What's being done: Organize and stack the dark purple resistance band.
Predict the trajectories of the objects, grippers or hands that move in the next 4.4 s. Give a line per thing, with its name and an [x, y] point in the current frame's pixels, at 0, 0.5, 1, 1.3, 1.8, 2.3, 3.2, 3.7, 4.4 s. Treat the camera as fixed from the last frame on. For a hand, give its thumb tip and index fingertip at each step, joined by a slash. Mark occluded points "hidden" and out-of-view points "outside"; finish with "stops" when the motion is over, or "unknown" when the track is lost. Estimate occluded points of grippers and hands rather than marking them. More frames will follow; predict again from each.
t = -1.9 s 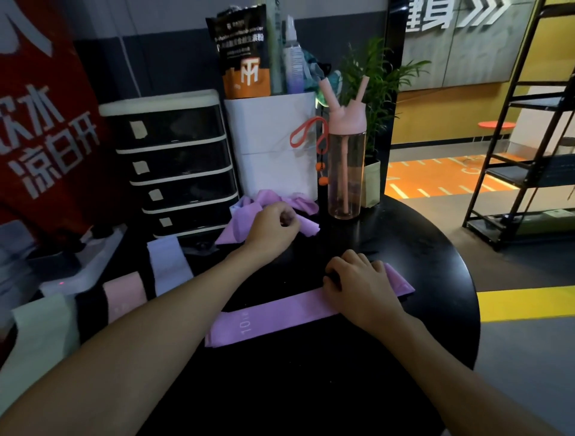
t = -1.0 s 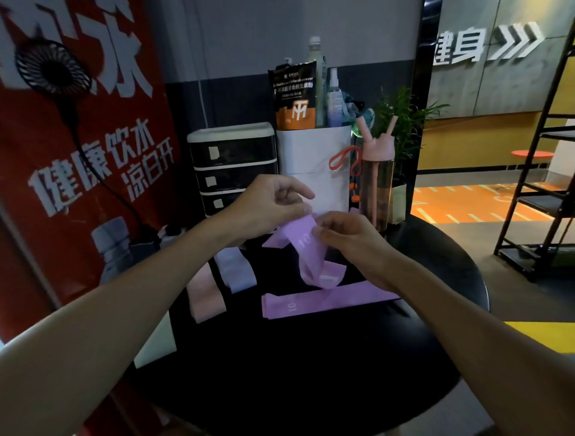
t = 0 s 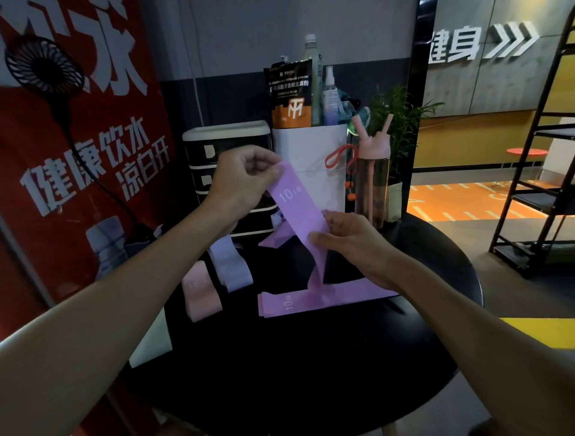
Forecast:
dark purple resistance band: [314, 236] [307, 221] [328, 251] [341, 283] [343, 292] [342, 293] hidden hidden hidden
dark purple resistance band: [277, 236] [277, 236] [277, 236] [277, 236] [277, 236] [277, 236] [306, 221] [296, 222] [295, 219]
left hand: [279, 169]/[279, 163] [235, 164]/[236, 153] [246, 231]/[248, 224] [267, 279]/[275, 277] [273, 295]/[278, 297] [303, 307]/[303, 296] [300, 229]/[311, 222] [294, 205]/[298, 205] [293, 159]/[293, 159]
right hand: [313, 236]/[306, 234] [354, 256]/[347, 251] [399, 254]/[409, 242] [406, 260]/[408, 258] [402, 268]/[403, 263] [378, 280]/[375, 276] [331, 278]/[333, 272] [331, 278]/[333, 271] [310, 205]/[318, 192]

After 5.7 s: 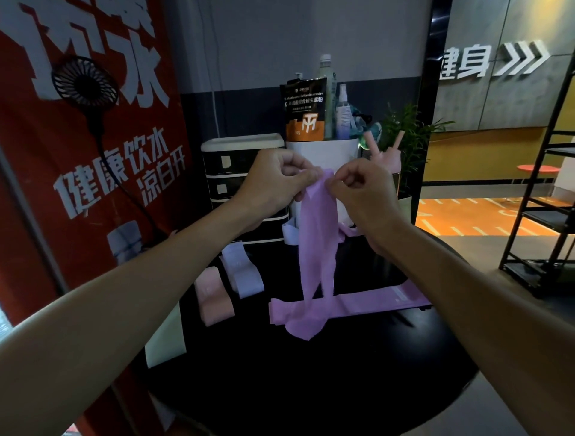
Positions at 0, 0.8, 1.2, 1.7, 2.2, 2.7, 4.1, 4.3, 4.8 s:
dark purple resistance band: [318, 252] [332, 266] [303, 268] [321, 264] [334, 265] [354, 295] [364, 301] [362, 302] hidden
left hand: [317, 172]/[310, 177] [337, 229]/[337, 229] [325, 251]/[335, 239] [312, 267]/[319, 257] [311, 268]/[313, 261] [305, 287]/[311, 273] [330, 319]/[330, 303] [333, 316]/[332, 302] [335, 245]/[333, 233]
right hand: [329, 182]/[332, 181] [347, 189]/[346, 185] [378, 209]/[380, 206] [401, 239]/[387, 235] [411, 238]/[405, 238] [430, 262]/[416, 257] [399, 293]/[396, 293] [376, 276]/[371, 270] [352, 283]/[355, 280]

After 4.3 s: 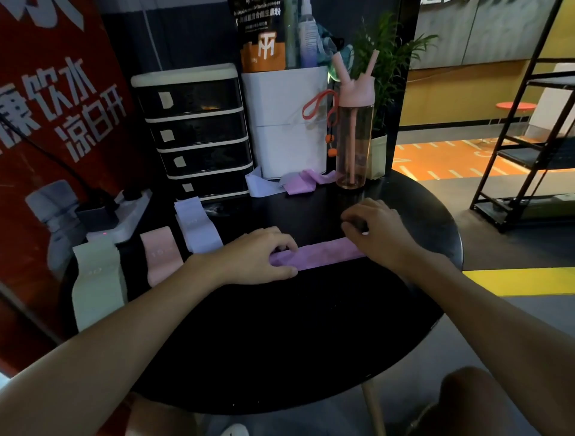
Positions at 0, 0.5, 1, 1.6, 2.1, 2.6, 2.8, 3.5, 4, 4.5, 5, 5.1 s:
dark purple resistance band: [305, 182] [312, 177] [314, 175] [287, 192] [273, 201] [252, 187] [258, 184] [270, 198] [314, 239] [316, 254] hidden hidden
left hand: [298, 269]/[297, 254] [303, 194]/[301, 181] [295, 186]/[295, 180] [275, 161]/[279, 159] [255, 139]/[260, 136] [233, 122]/[249, 103] [217, 106]/[230, 88] [182, 157]/[184, 144] [228, 241]/[237, 235] [243, 263]/[252, 257] [265, 264]/[252, 261] [265, 265]/[244, 268]
right hand: [344, 223]/[339, 218] [320, 233]/[324, 229] [319, 234]/[323, 230] [320, 218]/[321, 220] [273, 153]/[272, 166] [252, 176]/[253, 161] [261, 181]/[263, 192] [342, 221]/[335, 212] [385, 217]/[389, 207] [384, 234]/[385, 222] [381, 239]/[371, 221] [382, 239]/[372, 225]

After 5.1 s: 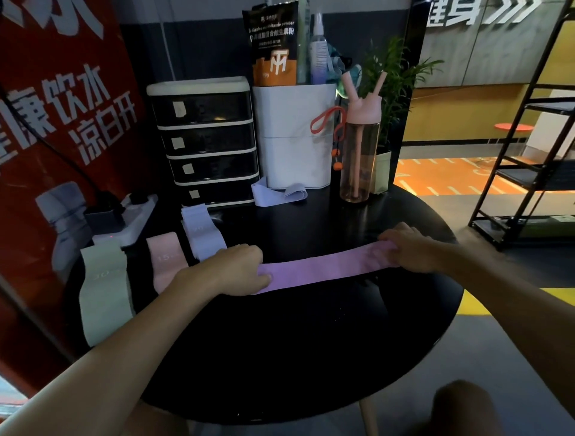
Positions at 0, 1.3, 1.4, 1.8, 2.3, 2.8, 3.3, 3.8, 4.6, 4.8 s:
stack of dark purple resistance bands: [327, 267] [333, 260] [333, 258] [337, 278] [339, 276] [329, 224] [323, 203] [328, 190] [326, 269] [326, 272]
left hand: [270, 274]/[249, 276] [269, 267]/[256, 274] [266, 260]/[260, 267] [261, 278]/[259, 276] [278, 232]/[276, 232] [312, 138]/[291, 96] [311, 199]/[304, 212] [311, 234]/[316, 236] [298, 245]/[303, 252] [299, 249]/[298, 245]
right hand: [385, 253]/[375, 239] [408, 248]/[403, 247] [410, 244]/[402, 244] [414, 254]/[405, 261] [378, 246]/[381, 237] [311, 166]/[309, 175] [313, 101]/[313, 120] [339, 162]/[339, 177] [322, 238]/[319, 233] [322, 245]/[320, 242]

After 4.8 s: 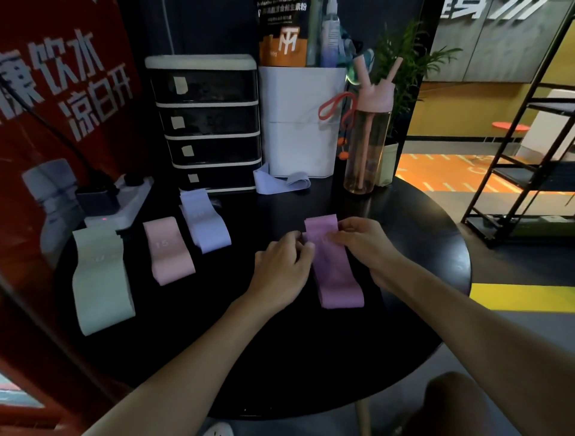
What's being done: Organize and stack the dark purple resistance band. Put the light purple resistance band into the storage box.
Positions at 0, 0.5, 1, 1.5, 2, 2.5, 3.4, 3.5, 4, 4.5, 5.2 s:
stack of dark purple resistance bands: [333, 264] [335, 270] [335, 270] [344, 237] [345, 269] [343, 271] [336, 252] [332, 244] [290, 239] [256, 197] [242, 211]
left hand: [306, 239]/[304, 236] [323, 259]/[296, 228] [321, 259]/[304, 246] [330, 248]/[333, 235] [326, 284]/[330, 266] [334, 273]/[352, 254] [312, 264]/[319, 254] [315, 254]/[317, 231] [296, 213]/[303, 192] [246, 165]/[248, 159] [238, 194]/[237, 183]
right hand: [329, 236]/[327, 233] [322, 253]/[326, 224] [318, 250]/[323, 239] [355, 220]/[357, 200] [345, 289]/[348, 238] [348, 282]/[346, 264] [355, 246]/[360, 217] [340, 236]/[352, 197] [291, 220]/[308, 170] [261, 227]/[278, 203] [246, 230]/[255, 211]

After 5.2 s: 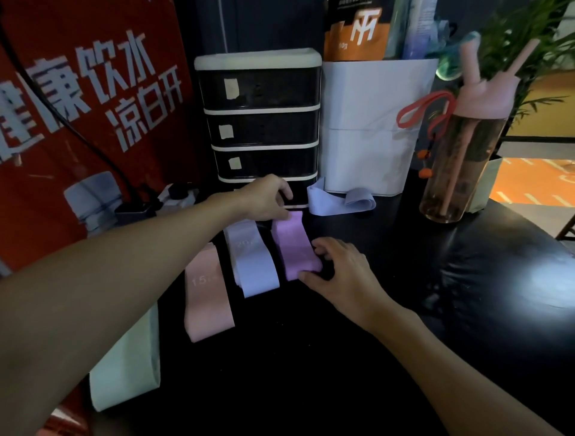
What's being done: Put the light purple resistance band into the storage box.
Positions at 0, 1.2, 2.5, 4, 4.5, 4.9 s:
light purple resistance band: [340, 201] [364, 200] [492, 254] [414, 349] [402, 355] [397, 359]
left hand: [289, 217]/[288, 203] [364, 205]/[356, 198] [489, 98]/[489, 67] [367, 382]/[364, 362] [374, 405]/[388, 375] [306, 295]/[311, 298]
right hand: [299, 271]/[309, 243] [365, 255]/[377, 237] [468, 183]/[465, 207] [476, 318]/[483, 291] [452, 324]/[454, 286] [371, 303]/[376, 273]

